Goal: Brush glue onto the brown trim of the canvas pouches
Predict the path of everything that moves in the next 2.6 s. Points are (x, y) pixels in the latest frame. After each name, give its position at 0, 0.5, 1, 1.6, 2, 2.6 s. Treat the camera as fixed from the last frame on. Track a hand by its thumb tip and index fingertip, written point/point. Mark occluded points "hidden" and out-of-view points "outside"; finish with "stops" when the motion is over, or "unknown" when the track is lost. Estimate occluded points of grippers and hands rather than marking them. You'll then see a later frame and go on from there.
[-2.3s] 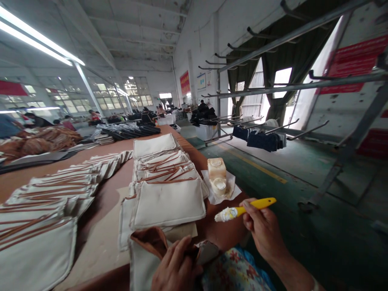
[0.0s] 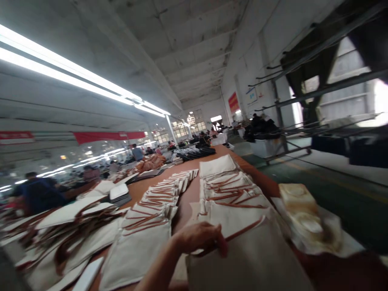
yellow-handled glue brush: hidden (346, 254) (286, 237) (295, 242) (311, 243) (308, 270)
canvas pouch with brown trim: (246, 263) (240, 266) (243, 271) (248, 274) (244, 281) outside
left hand: (221, 220)/(226, 255) (248, 237)/(245, 241) (259, 254)/(261, 259) (267, 263)/(269, 269) (268, 271)/(268, 282) outside

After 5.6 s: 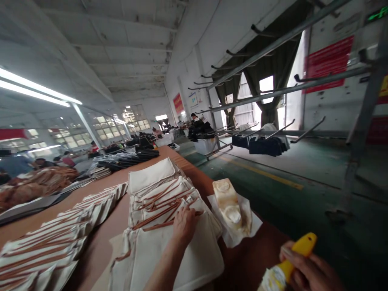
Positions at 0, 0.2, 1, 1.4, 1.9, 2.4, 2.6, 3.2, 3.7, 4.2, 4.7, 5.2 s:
yellow-handled glue brush: hidden (288, 263) (290, 270) (263, 243) (245, 240) (258, 240) (261, 244) (265, 274) (346, 225) (240, 207) (244, 223) (256, 224)
canvas pouch with brown trim: (179, 253) (183, 253) (176, 280) outside outside outside outside outside hidden outside outside outside
left hand: (196, 218)/(195, 218) (196, 218)/(196, 218) (194, 245)/(198, 237) (206, 260)/(208, 261) (223, 288)/outside (223, 290)/outside outside outside (167, 220)/(189, 247) (162, 270)/(164, 264) (192, 252)/(191, 254) (205, 262)/(206, 267)

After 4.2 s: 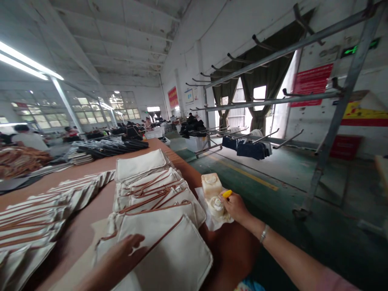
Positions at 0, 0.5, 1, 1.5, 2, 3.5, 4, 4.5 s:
yellow-handled glue brush: (224, 196) (226, 209) (236, 209) (223, 221) (234, 218) hidden hidden (234, 227)
canvas pouch with brown trim: (173, 263) (173, 262) (174, 275) outside outside hidden hidden outside
canvas pouch with brown trim: (150, 227) (150, 227) (150, 227) (150, 227) (150, 227) (150, 227) (150, 227) (120, 257)
left hand: (149, 247)/(150, 244) (178, 234)/(176, 236) (190, 239)/(189, 245) (194, 257)/(196, 260) (195, 274)/(195, 279) outside outside (122, 241)/(125, 231)
right hand: (220, 197)/(220, 200) (223, 209)/(221, 211) (233, 209)/(230, 209) (221, 216)/(220, 223) (232, 211)/(231, 216) unknown

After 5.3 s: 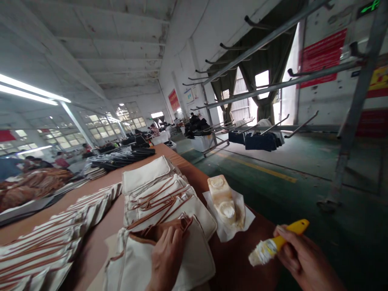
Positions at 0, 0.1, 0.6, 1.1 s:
yellow-handled glue brush: (279, 242) (280, 239) (281, 253) (258, 231)
canvas pouch with brown trim: (170, 259) (168, 266) (173, 263) (179, 273)
left hand: (186, 232)/(184, 235) (184, 245)/(182, 252) (192, 235)/(196, 222) (203, 241)/(205, 242)
right hand: (280, 226)/(279, 237) (282, 227)/(279, 236) (282, 236)/(279, 246) (260, 222)/(260, 233)

